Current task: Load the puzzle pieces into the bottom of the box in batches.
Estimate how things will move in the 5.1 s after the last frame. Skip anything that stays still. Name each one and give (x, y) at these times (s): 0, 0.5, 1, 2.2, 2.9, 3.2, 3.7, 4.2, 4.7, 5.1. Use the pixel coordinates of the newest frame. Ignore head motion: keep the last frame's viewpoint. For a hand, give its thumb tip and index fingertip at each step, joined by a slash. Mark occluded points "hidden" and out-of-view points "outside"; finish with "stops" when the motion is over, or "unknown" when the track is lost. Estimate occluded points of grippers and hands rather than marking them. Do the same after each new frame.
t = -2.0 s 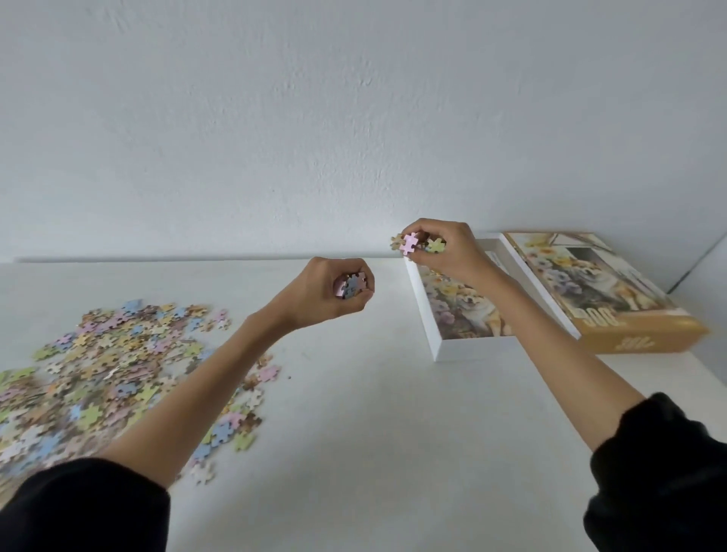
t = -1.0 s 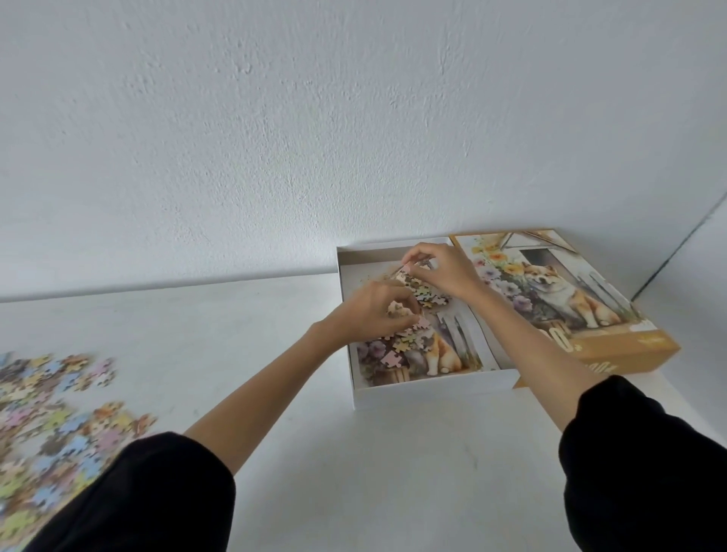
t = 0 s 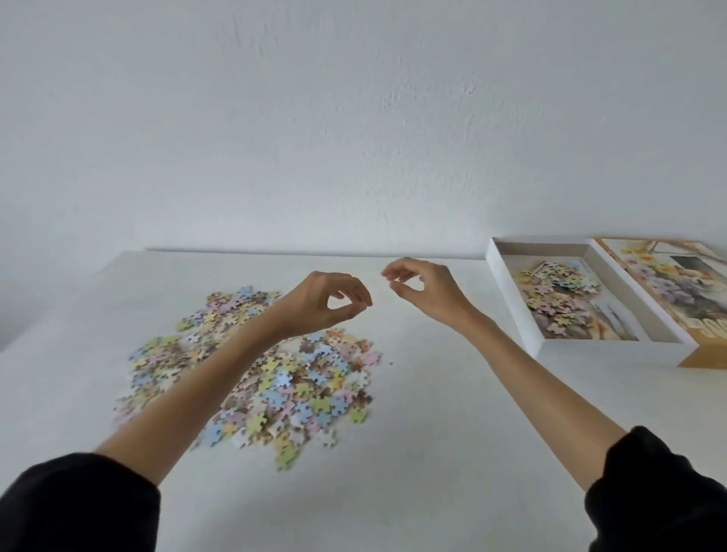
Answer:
handful of puzzle pieces: hidden hidden hidden (219, 316) (313, 284) (415, 270) (563, 268) (573, 296) hidden hidden
handful of puzzle pieces: hidden hidden hidden (295, 323) (389, 287) (485, 266) (592, 246) (579, 272) hidden hidden
pile of loose puzzle pieces: (252, 370) (273, 370) (277, 374) (241, 352) stops
left hand: (366, 304)/(370, 303) (198, 366)/(213, 328) (233, 398)/(257, 318) (243, 327)/(243, 324) (339, 297)/(336, 295) (442, 286)/(435, 283) (592, 287)/(585, 281) (610, 301)/(587, 305) (562, 288)/(550, 294) (363, 294)/(360, 299)
right hand: (391, 285)/(383, 278) (303, 372)/(326, 328) (261, 407)/(286, 329) (278, 333)/(270, 319) (367, 293)/(361, 286) (461, 272)/(455, 264) (567, 255)/(561, 245) (562, 265)/(558, 260) (539, 245)/(533, 239) (391, 267)/(384, 259)

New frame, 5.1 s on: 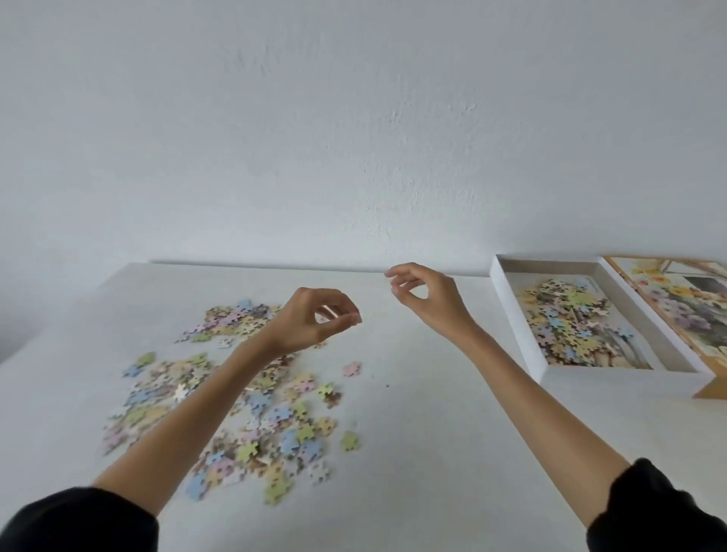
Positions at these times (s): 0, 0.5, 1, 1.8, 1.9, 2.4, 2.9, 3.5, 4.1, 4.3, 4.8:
handful of puzzle pieces: hidden hidden (203, 380) (217, 344) (224, 337) (340, 314) (512, 305) (579, 322) hidden hidden hidden
handful of puzzle pieces: hidden hidden (249, 365) (289, 321) (299, 314) (405, 294) (567, 271) (594, 287) hidden hidden hidden
pile of loose puzzle pieces: (233, 398) (253, 397) (251, 406) (253, 379) stops
left hand: (362, 315)/(360, 320) (185, 416)/(203, 340) (218, 388)/(228, 356) (234, 346)/(233, 343) (244, 338)/(243, 336) (355, 318)/(355, 316) (532, 312)/(529, 312) (615, 326)/(595, 327) (582, 315)/(577, 322) (522, 311)/(525, 316) (273, 329)/(282, 332)
right hand: (392, 287)/(385, 279) (218, 398)/(242, 329) (223, 373)/(243, 352) (273, 325)/(270, 322) (284, 315)/(281, 314) (389, 295)/(387, 296) (548, 270)/(544, 271) (580, 282)/(577, 284) (570, 273)/(564, 273) (532, 266)/(523, 265) (318, 301)/(308, 298)

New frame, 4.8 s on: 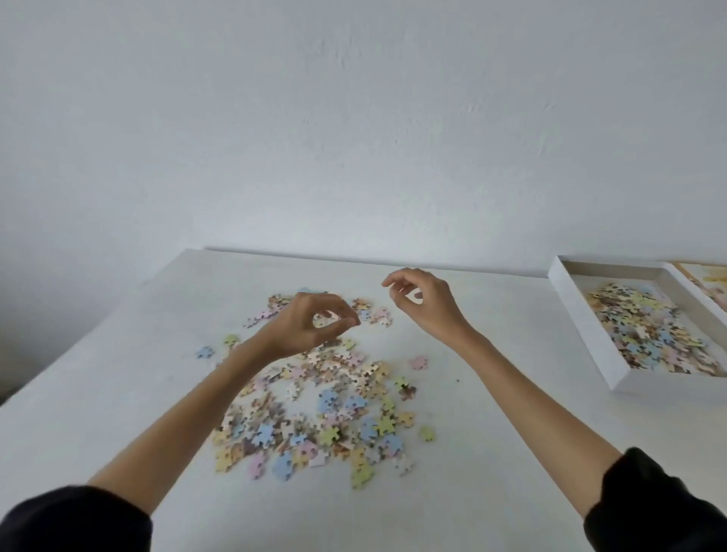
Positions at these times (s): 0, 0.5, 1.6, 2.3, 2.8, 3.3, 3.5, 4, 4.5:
handful of puzzle pieces: hidden hidden hidden hidden hidden hidden hidden (279, 386) (287, 344)
handful of puzzle pieces: hidden hidden hidden hidden hidden hidden hidden (331, 388) (366, 343)
pile of loose puzzle pieces: (318, 393) (319, 390) (331, 397) (312, 393) (313, 376) (309, 375) (315, 369) (325, 359) (325, 359)
left hand: (358, 318)/(360, 322) (223, 350)/(226, 327) (294, 303)/(309, 294) (250, 467)/(278, 361) (291, 432)/(302, 349) (263, 448)/(286, 356) (281, 434)/(297, 345) (295, 396)/(300, 374) (314, 351)/(310, 346)
right hand: (392, 294)/(383, 290) (326, 313)/(338, 290) (332, 321)/(325, 305) (338, 489)/(359, 376) (314, 429)/(345, 356) (300, 457)/(338, 359) (298, 440)/(325, 350) (320, 388)/(320, 378) (354, 343)/(343, 341)

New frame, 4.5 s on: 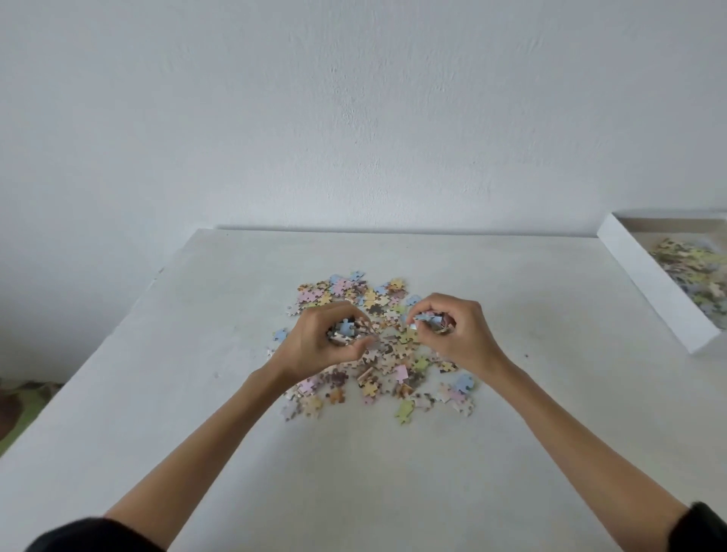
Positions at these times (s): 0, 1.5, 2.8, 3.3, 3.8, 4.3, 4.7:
handful of puzzle pieces: (346, 330) outside hidden hidden hidden hidden hidden
handful of puzzle pieces: (432, 322) outside hidden hidden hidden hidden hidden
handful of puzzle pieces: hidden hidden hidden hidden hidden (408, 353) (417, 335)
pile of loose puzzle pieces: (373, 347) (373, 347) (373, 347) (370, 344) (369, 338) (354, 322) (354, 322)
left hand: (381, 336)/(369, 329) outside (456, 324)/(446, 319) (369, 415)/(361, 330) (379, 395)/(364, 307) (377, 373)/(371, 336) (369, 361)/(353, 350)
right hand: (417, 323)/(406, 321) outside (467, 294)/(460, 284) (408, 432)/(415, 327) (382, 394)/(385, 307) (392, 365)/(393, 343) (401, 333)/(400, 330)

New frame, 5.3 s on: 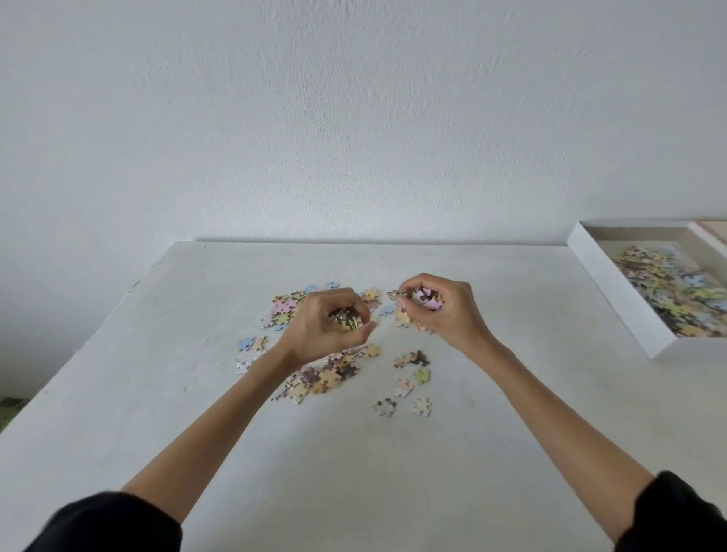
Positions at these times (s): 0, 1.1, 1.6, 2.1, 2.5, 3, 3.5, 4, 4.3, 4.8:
handful of puzzle pieces: (346, 319) (724, 261) hidden hidden hidden hidden hidden hidden hidden hidden
handful of puzzle pieces: (425, 298) outside hidden hidden hidden hidden hidden hidden hidden hidden
pile of loose puzzle pieces: (335, 347) (335, 347) (335, 347) (335, 347) (335, 347) (333, 335) (335, 332) (335, 339) stops
left hand: (374, 321)/(368, 324) outside outside/(715, 289) (690, 281)/(678, 292) (478, 316)/(475, 325) (313, 376)/(308, 338) (307, 334)/(289, 284) (306, 301)/(322, 290) (300, 281)/(317, 274) (279, 376)/(276, 300)
right hand: (402, 300)/(399, 292) outside/(726, 223) (713, 232)/(699, 238) (660, 227)/(654, 232) (478, 268)/(474, 271) (372, 408)/(378, 328) (354, 349)/(374, 292) (337, 315)/(337, 295) (335, 294)/(329, 277) (375, 378)/(370, 305)

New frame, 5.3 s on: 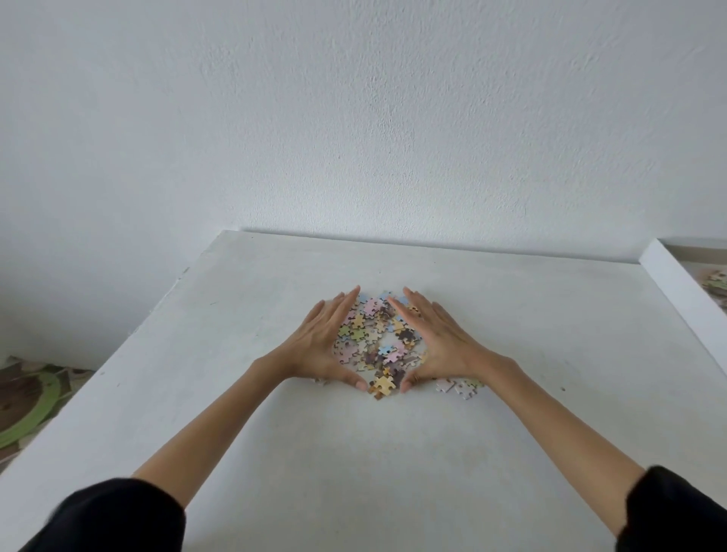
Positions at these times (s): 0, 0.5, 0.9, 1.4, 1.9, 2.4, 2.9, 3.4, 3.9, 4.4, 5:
handful of puzzle pieces: hidden (357, 335) (355, 334) (368, 315) (471, 299) (687, 297) outside outside hidden hidden hidden
handful of puzzle pieces: hidden (405, 340) (409, 334) (438, 316) (559, 289) outside outside outside hidden hidden hidden
pile of loose puzzle pieces: (378, 341) (398, 365) (401, 357) stops
left hand: (370, 386)/(359, 284) (375, 355)/(372, 310) (373, 341)/(369, 328) (384, 323)/(387, 311) (485, 309)/(491, 300) (703, 307)/(711, 301) outside outside outside (708, 318)/(699, 321) (410, 355)/(409, 349)
right hand: (394, 390)/(390, 293) (387, 356)/(384, 323) (399, 336)/(397, 331) (408, 319)/(406, 315) (517, 294)/(518, 290) outside/(722, 278) outside outside outside (679, 266)/(671, 274) (449, 350)/(443, 347)

